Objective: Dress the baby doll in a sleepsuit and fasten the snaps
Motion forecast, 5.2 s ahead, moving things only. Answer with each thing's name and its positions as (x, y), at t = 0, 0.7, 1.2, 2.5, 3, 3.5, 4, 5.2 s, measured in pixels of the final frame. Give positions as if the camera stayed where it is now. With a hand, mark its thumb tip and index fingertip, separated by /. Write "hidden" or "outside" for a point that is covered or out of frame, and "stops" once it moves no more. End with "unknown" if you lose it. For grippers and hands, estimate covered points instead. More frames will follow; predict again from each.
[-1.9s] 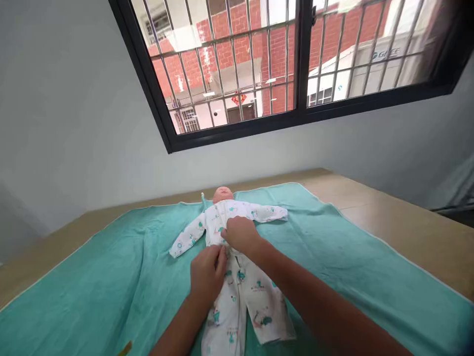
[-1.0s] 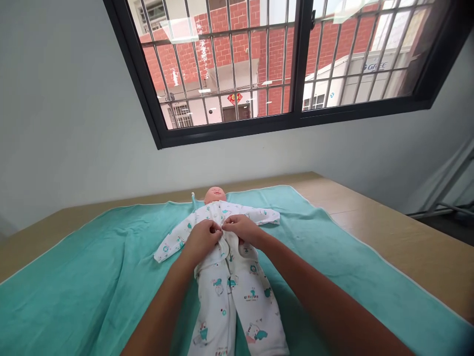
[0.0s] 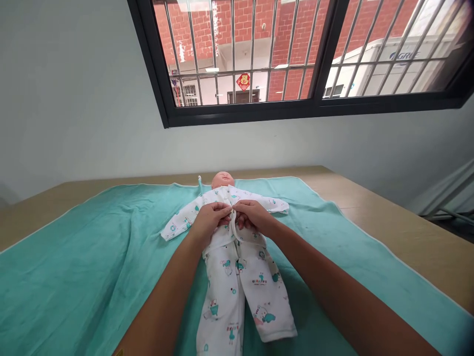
left hand: (236, 207)/(232, 211) (237, 210)/(231, 213) (236, 209)/(230, 212) (228, 209)/(225, 205) (228, 210)/(227, 206) (228, 209)/(225, 206) (231, 209)/(227, 211) (228, 215)/(234, 215)

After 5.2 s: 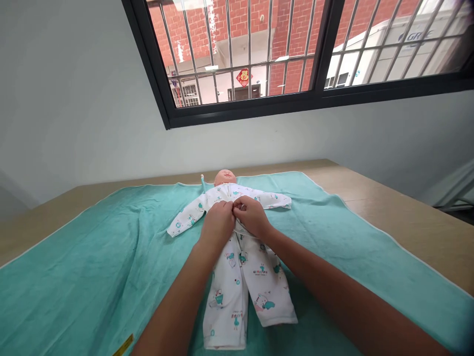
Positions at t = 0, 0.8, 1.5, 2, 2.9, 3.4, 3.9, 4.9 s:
left hand: (230, 211)/(236, 210) (233, 205)/(226, 205) (234, 206)/(228, 207) (233, 204)/(230, 204) (230, 205)/(229, 205) (226, 204)/(227, 194) (227, 208)/(230, 195) (229, 197)/(229, 200)
right hand: (236, 210)/(233, 210) (234, 205)/(233, 208) (232, 205)/(234, 210) (232, 205)/(235, 211) (230, 209)/(234, 214) (231, 208)/(234, 214) (227, 193)/(233, 200) (230, 191)/(235, 198)

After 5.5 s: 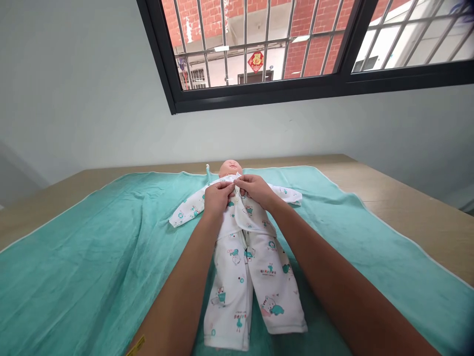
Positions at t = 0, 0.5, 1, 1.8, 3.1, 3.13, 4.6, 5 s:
left hand: (237, 185)/(235, 186) (235, 184)/(235, 185) (237, 185)/(238, 185) (231, 192)/(225, 184) (229, 189)/(227, 184) (229, 189)/(227, 185) (234, 193)/(230, 185) (234, 191)/(227, 183)
right hand: (236, 182)/(238, 189) (237, 182)/(239, 189) (235, 191)/(232, 189) (232, 193)/(231, 188) (237, 188)/(234, 190) (238, 188)/(235, 190) (235, 191)/(236, 191) (236, 187)/(236, 190)

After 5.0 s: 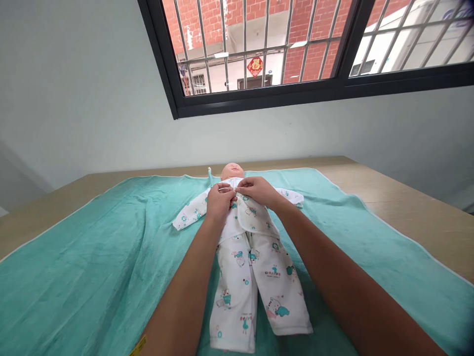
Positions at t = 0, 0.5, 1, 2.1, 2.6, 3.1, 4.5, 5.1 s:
left hand: (236, 193)/(229, 186) (233, 195)/(228, 188) (233, 191)/(223, 191) (234, 193)/(222, 191) (233, 191)/(225, 189) (235, 193)/(227, 188) (234, 180)/(234, 182) (234, 178)/(235, 177)
right hand: (239, 190)/(238, 192) (235, 195)/(237, 193) (236, 193)/(235, 192) (236, 192)/(232, 192) (237, 191)/(237, 195) (236, 193)/(234, 193) (241, 176)/(242, 182) (236, 175)/(239, 183)

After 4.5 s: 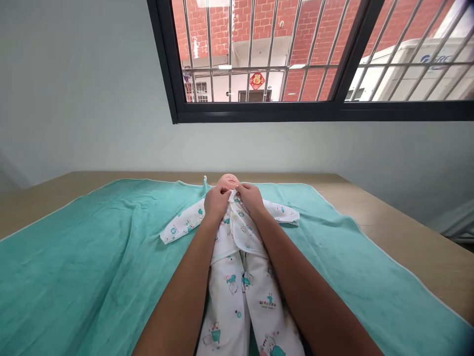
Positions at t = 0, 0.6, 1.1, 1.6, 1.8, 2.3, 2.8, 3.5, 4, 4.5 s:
left hand: (230, 192)/(230, 195) (230, 190)/(232, 190) (229, 192)/(229, 188) (230, 191)/(230, 190) (230, 190)/(229, 189) (230, 190)/(228, 190) (228, 192)/(224, 186) stops
right hand: (238, 189)/(238, 195) (232, 188)/(235, 196) (234, 191)/(233, 196) (233, 189)/(234, 193) (233, 190)/(232, 192) (229, 194)/(230, 193) (228, 193)/(230, 191) (229, 192)/(234, 193) (230, 191)/(232, 195) (233, 188)/(233, 189)

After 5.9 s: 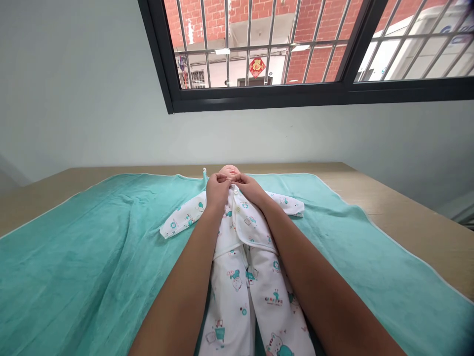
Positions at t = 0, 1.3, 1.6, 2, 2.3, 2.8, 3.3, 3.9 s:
left hand: (233, 181)/(228, 177) (230, 181)/(229, 183) (231, 181)/(229, 180) (232, 179)/(232, 179) (232, 178)/(232, 179) (229, 185)/(236, 184) (229, 184)/(232, 186) (231, 180)/(231, 181)

